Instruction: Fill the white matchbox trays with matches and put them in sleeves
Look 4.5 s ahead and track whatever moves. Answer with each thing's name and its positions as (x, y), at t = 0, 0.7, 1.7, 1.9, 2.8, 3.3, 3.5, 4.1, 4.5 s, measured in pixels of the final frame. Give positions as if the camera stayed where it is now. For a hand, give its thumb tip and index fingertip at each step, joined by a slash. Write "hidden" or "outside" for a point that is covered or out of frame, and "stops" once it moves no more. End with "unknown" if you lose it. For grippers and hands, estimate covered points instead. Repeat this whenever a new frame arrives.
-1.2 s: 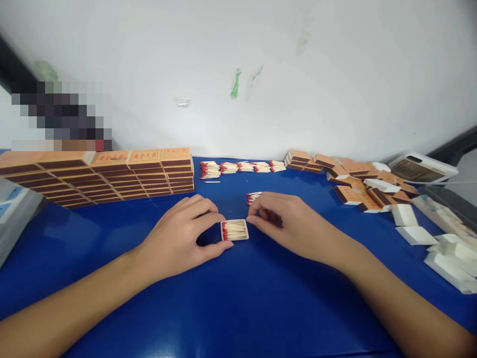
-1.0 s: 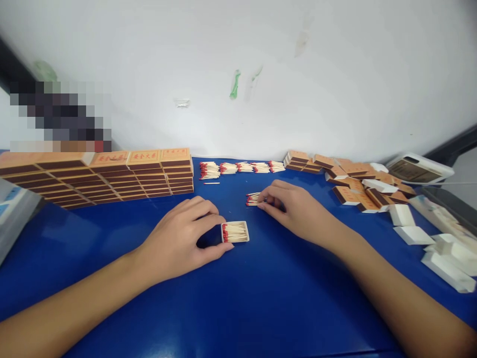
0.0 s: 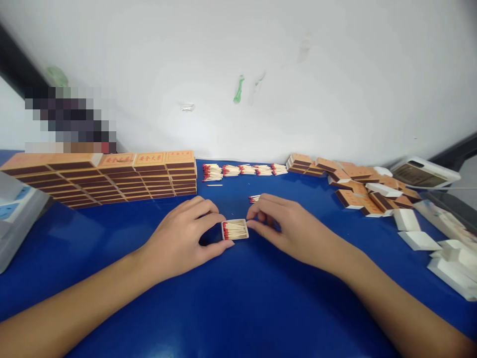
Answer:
right hand: (253, 220)/(252, 222) (253, 215)/(253, 219) (262, 215)/(269, 220) (265, 213)/(272, 220) (255, 212)/(258, 218) (266, 200)/(267, 202) (267, 201)/(269, 206) (264, 204)/(265, 211) (251, 218)/(252, 222)

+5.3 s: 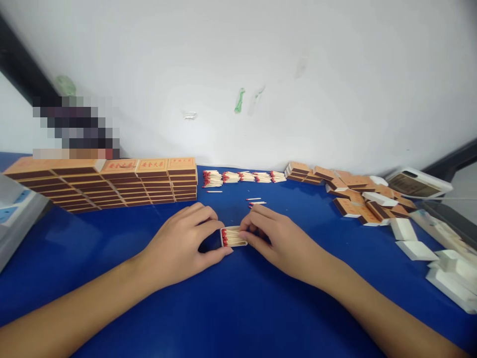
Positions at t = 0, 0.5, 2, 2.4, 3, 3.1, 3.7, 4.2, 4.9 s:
single red-tipped match: hidden hidden (253, 199) (253, 199) (253, 199) (253, 199) (252, 202) (252, 204) (231, 228)
right hand: (244, 231)/(244, 235) (257, 213)/(260, 219) (260, 206)/(260, 209) (256, 209)/(257, 213) (261, 202)/(261, 203) (261, 202)/(262, 204) (236, 226)/(236, 232) (254, 202)/(255, 206) (239, 226)/(237, 230)

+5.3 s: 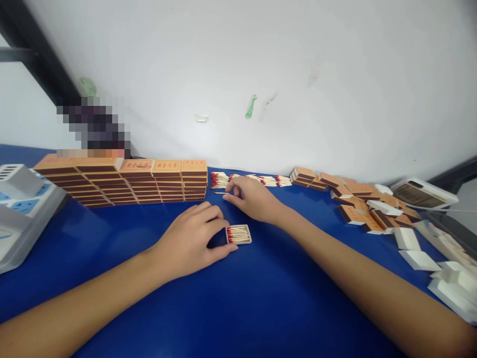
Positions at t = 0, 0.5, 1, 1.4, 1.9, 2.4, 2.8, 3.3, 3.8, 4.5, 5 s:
white matchbox tray full of matches: (238, 235) (232, 225) (233, 227) (234, 228) (236, 229) stops
single red-tipped match: (221, 193) (233, 222) (233, 223) (234, 226) hidden hidden hidden hidden hidden hidden hidden
small bunch of red-tipped matches: hidden hidden hidden hidden hidden (238, 182) (247, 225) (263, 212) stops
left hand: (235, 243)/(230, 231) (230, 231)/(221, 225) (230, 235)/(224, 226) (230, 237)/(224, 227) (231, 238)/(226, 227) stops
right hand: (227, 196)/(229, 197) (243, 219)/(243, 224) (242, 220)/(238, 227) (244, 222)/(241, 229) (242, 197)/(242, 196) (244, 184)/(246, 185) (252, 221)/(255, 226) (268, 213)/(263, 217) (261, 220)/(255, 222) (268, 219)/(264, 218) (268, 217)/(269, 221)

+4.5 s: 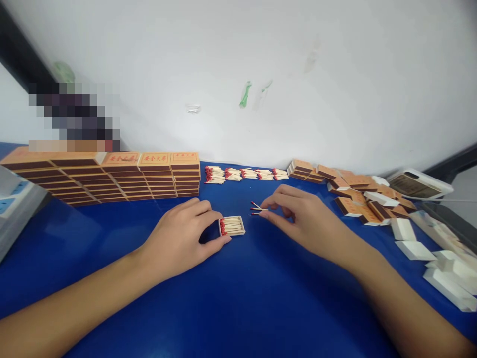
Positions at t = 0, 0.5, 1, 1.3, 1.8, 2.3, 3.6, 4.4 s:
right hand: (263, 213)/(260, 212) (264, 211)/(265, 215) (247, 228)/(243, 230) (246, 232)/(245, 233) (247, 228)/(245, 233) (267, 204)/(268, 209) (305, 161)/(310, 160) (296, 161)/(309, 161)

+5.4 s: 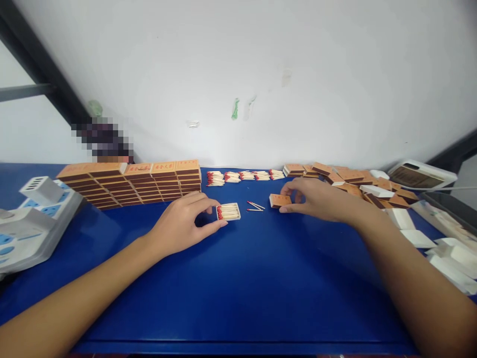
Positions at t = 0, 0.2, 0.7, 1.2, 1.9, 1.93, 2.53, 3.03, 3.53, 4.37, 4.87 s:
orange matchbox sleeve: (280, 201) (257, 206) (250, 208) (247, 207) (222, 216) (221, 215) (141, 147) (135, 163) stops
left hand: (225, 221)/(221, 211) (225, 220)/(221, 210) (225, 221)/(224, 205) (226, 223)/(224, 207) (229, 235)/(225, 202) (228, 232)/(225, 201) (138, 152)/(134, 137) (128, 163)/(131, 153) (131, 168)/(129, 158) (222, 216)/(223, 213) (237, 237)/(233, 237)
right hand: (278, 208)/(283, 200) (260, 216)/(260, 203) (252, 217)/(249, 203) (249, 218)/(245, 202) (236, 232)/(222, 201) (237, 230)/(223, 201) (249, 211)/(237, 201) (250, 210)/(240, 206) (250, 210)/(240, 206) unknown

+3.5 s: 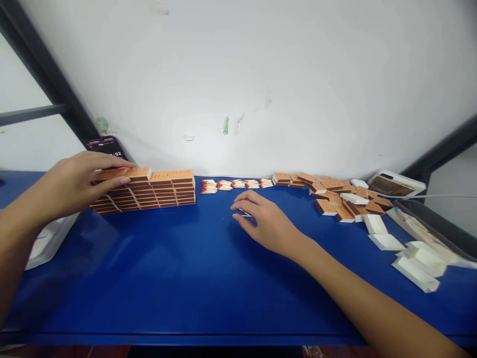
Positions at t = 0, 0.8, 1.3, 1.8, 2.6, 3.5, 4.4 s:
white matchbox tray: (375, 224) (375, 224) (375, 224) (318, 228) (227, 235) (227, 228) (226, 228)
left hand: (134, 177)/(131, 169) (213, 220)/(215, 219) (225, 240)/(222, 241) (225, 240)/(223, 239) (221, 245)/(221, 234) (223, 237)/(223, 228) (223, 236)/(223, 227)

